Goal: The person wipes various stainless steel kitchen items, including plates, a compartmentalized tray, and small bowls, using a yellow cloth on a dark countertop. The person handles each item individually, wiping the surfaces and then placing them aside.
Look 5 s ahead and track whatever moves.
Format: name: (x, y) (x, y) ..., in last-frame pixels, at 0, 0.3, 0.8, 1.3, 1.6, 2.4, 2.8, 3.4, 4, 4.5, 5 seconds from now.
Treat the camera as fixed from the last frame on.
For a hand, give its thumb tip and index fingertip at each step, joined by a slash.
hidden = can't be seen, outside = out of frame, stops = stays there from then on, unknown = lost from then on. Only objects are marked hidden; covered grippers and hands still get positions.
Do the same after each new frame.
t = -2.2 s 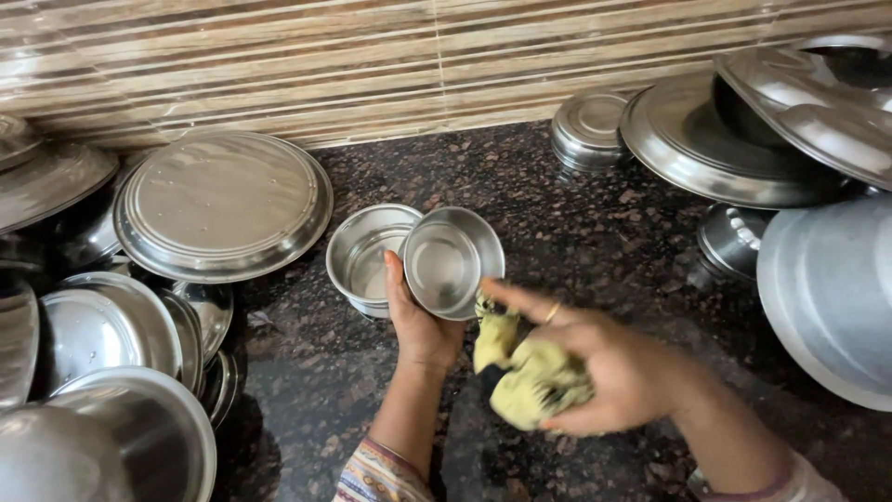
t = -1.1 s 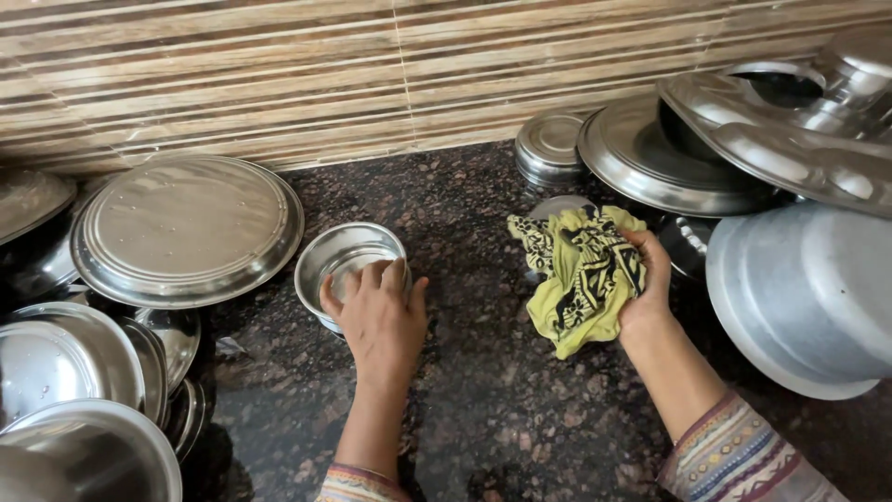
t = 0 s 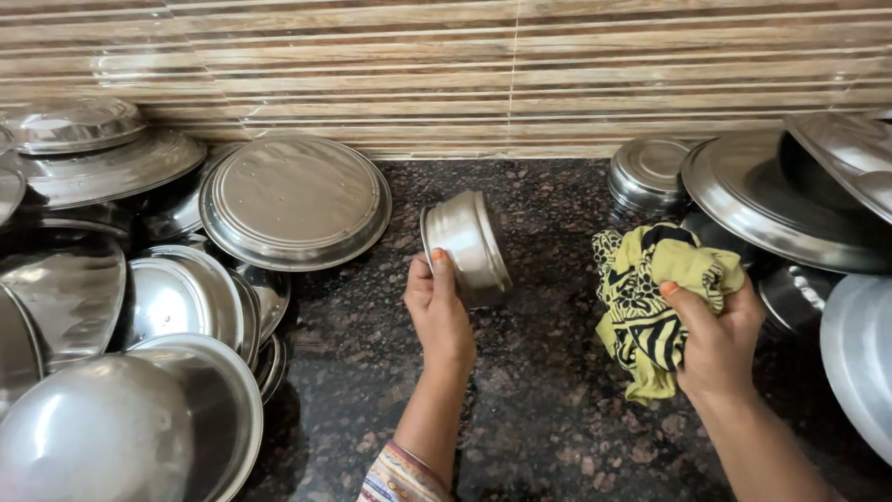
yellow cloth with black pattern: (658, 300) (688, 294) (660, 321) (639, 353) (600, 411) (731, 279) (748, 277) (551, 286) (571, 329) (574, 343) (563, 353)
deep straight-sided steel bowl: (466, 248) (509, 260) (590, 305) (586, 305) (620, 310) (563, 289) (564, 292) (541, 295) (579, 321) (574, 336) (583, 318)
left hand: (441, 253)/(455, 267) (453, 264)/(497, 253) (611, 366)/(602, 332) (527, 297)/(544, 319) (636, 358)/(596, 365) (618, 346)/(584, 343) (616, 345)/(572, 318) (513, 275)/(502, 293) (546, 305)/(533, 316) (578, 309)/(557, 300) (664, 274)/(621, 271)
right hand: (672, 284)/(688, 262) (703, 312)/(720, 253) (676, 313)/(660, 279) (689, 280)/(635, 283) (635, 304)/(594, 310) (830, 260)/(774, 228) (857, 262)/(803, 217) (570, 301)/(569, 266) (530, 424)/(534, 325) (523, 437)/(527, 317) (529, 404)/(567, 290)

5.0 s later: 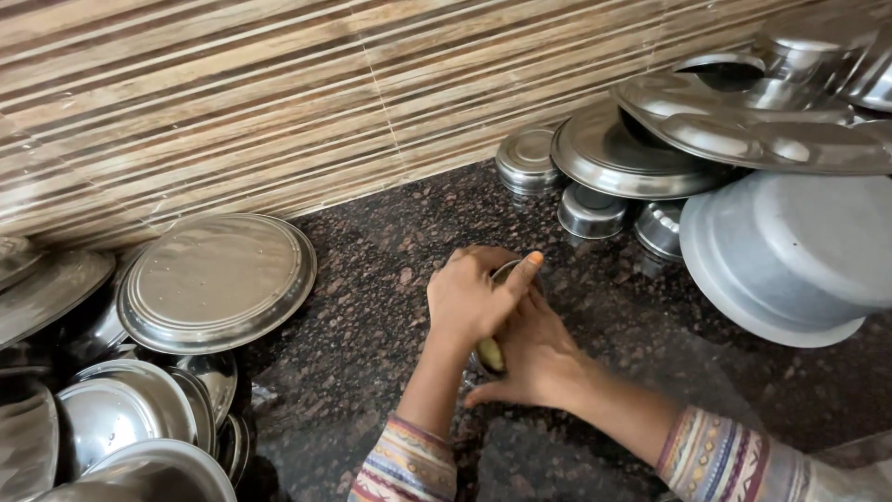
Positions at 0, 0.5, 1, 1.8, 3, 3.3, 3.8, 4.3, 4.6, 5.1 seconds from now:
yellow cloth with black pattern: (491, 353) (482, 369) (486, 352) (497, 339) (704, 385) (690, 390) (528, 356) (553, 293) (497, 287) (502, 297)
deep straight-sided steel bowl: (502, 315) (504, 326) (495, 335) (509, 336) (621, 297) stops
large round steel plate: (216, 282) (216, 282) (216, 282) (216, 282) (216, 282) (216, 282) (203, 289) (191, 289) (259, 295) (277, 299)
left hand: (538, 260)/(513, 265) (547, 272)/(525, 273) (541, 262)/(514, 275) (495, 271)/(494, 274) (548, 269)/(545, 263) (327, 311)/(332, 310) (230, 338)/(236, 326) (201, 351)/(217, 332) (203, 353)/(235, 329) (229, 340)/(268, 318)
right hand: (473, 409)/(478, 295) (457, 395)/(461, 313) (494, 400)/(482, 319) (477, 380)/(469, 339) (807, 404)/(758, 375) (748, 385)/(706, 367) (540, 375)/(531, 341) (552, 291)/(550, 285) (499, 280)/(501, 280) (502, 296)/(500, 288)

